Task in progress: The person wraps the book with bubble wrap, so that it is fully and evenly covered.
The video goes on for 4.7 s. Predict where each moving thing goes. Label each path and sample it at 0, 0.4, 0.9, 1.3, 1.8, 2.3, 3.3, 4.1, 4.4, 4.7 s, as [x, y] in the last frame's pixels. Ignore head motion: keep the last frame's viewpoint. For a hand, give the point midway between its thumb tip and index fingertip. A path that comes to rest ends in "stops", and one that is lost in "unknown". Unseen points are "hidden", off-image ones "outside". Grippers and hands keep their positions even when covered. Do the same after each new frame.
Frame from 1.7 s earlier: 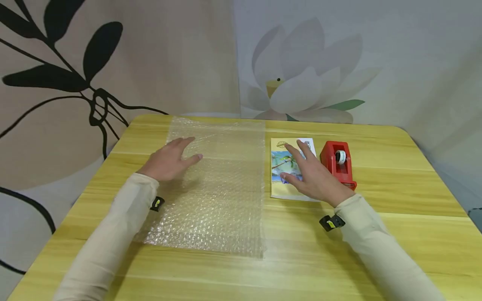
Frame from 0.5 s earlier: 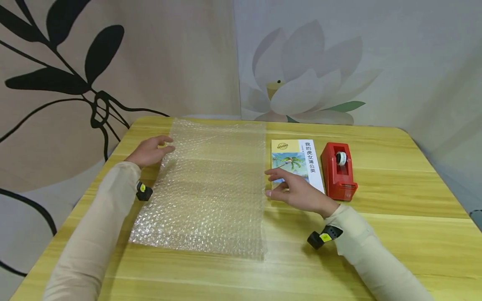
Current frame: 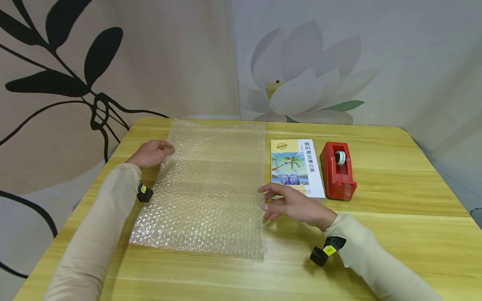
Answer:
clear bubble wrap sheet: [211, 179] [211, 179] [210, 180] [208, 181] [201, 183] [194, 187] stops
left hand: [170, 149] [169, 150] [166, 151] [160, 153] [144, 161] [135, 168] [130, 173] [126, 172] [128, 170] [137, 167]
right hand: [255, 199] [252, 203] [252, 204] [253, 201] [252, 193] [248, 187] [246, 179] stops

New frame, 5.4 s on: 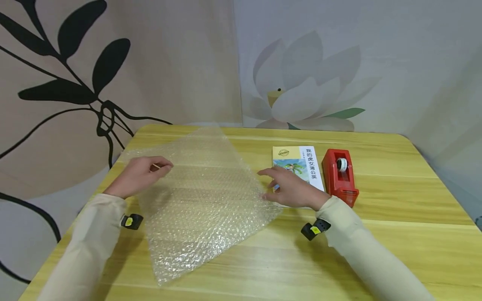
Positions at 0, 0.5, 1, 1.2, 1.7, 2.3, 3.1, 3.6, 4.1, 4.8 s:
left hand: [169, 167] [192, 166] [208, 156] [214, 156] [229, 159] [246, 160] [266, 160] [275, 163] [278, 162] [282, 163]
right hand: [256, 185] [267, 181] [274, 175] [278, 173] [285, 170] [292, 172] [294, 175] [296, 177] [294, 179] [294, 182]

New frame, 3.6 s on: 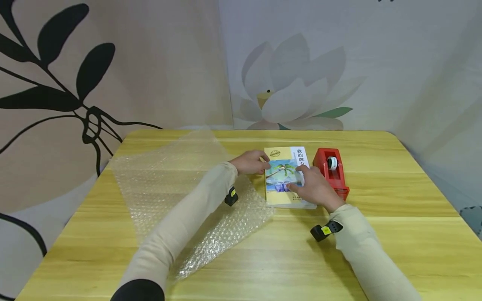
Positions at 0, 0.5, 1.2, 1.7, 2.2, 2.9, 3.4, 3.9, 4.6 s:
yellow paperback book: [288, 176] [288, 175] [287, 174] [287, 170] [285, 167] [283, 163] [277, 165] [271, 164] [261, 164]
left hand: [266, 164] [270, 163] [274, 163] [276, 162] [272, 156] [267, 154] [261, 157] [253, 157] [242, 159]
right hand: [288, 177] [286, 179] [286, 182] [286, 179] [286, 174] [289, 166] [282, 169] [277, 167] [267, 166]

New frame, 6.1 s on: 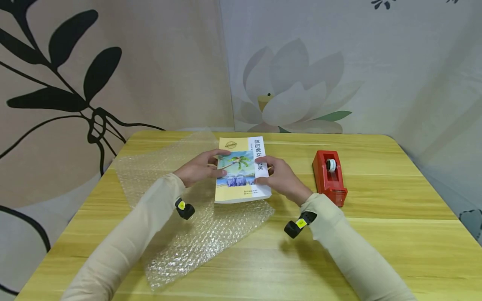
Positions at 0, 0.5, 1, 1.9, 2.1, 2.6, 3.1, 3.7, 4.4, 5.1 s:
yellow paperback book: [242, 168] [234, 170] [228, 172] [217, 174] [214, 174] [204, 175] [197, 173] [189, 174] stops
left hand: [225, 163] [218, 165] [210, 168] [200, 170] [198, 170] [187, 171] [181, 173] [171, 177] stops
right hand: [250, 171] [242, 173] [235, 176] [225, 178] [223, 178] [213, 180] [207, 176] [201, 181] [196, 184] [196, 185]

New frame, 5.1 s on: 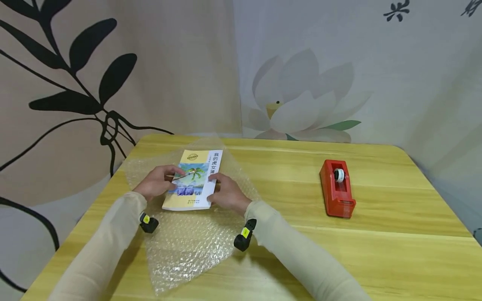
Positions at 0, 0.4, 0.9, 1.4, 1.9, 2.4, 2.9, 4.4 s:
right hand: [203, 189] [203, 190] [203, 191] [204, 192] [204, 193] [204, 195] [207, 194] [202, 211]

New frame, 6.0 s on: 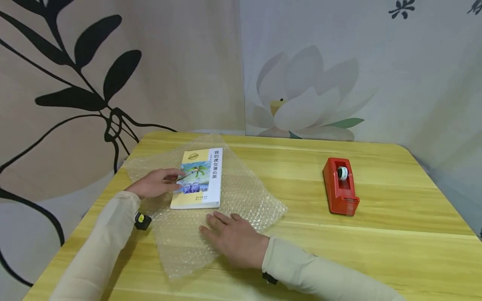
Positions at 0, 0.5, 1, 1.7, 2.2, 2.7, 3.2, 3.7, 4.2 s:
clear bubble wrap sheet: [196, 212] [195, 212] [193, 211] [194, 189] [194, 181] stops
left hand: [181, 181] [175, 185] [174, 190] [167, 181] unknown
right hand: [209, 236] [210, 229] [207, 219] [205, 189] [215, 182] [220, 180] [214, 176] [201, 195] [199, 193]

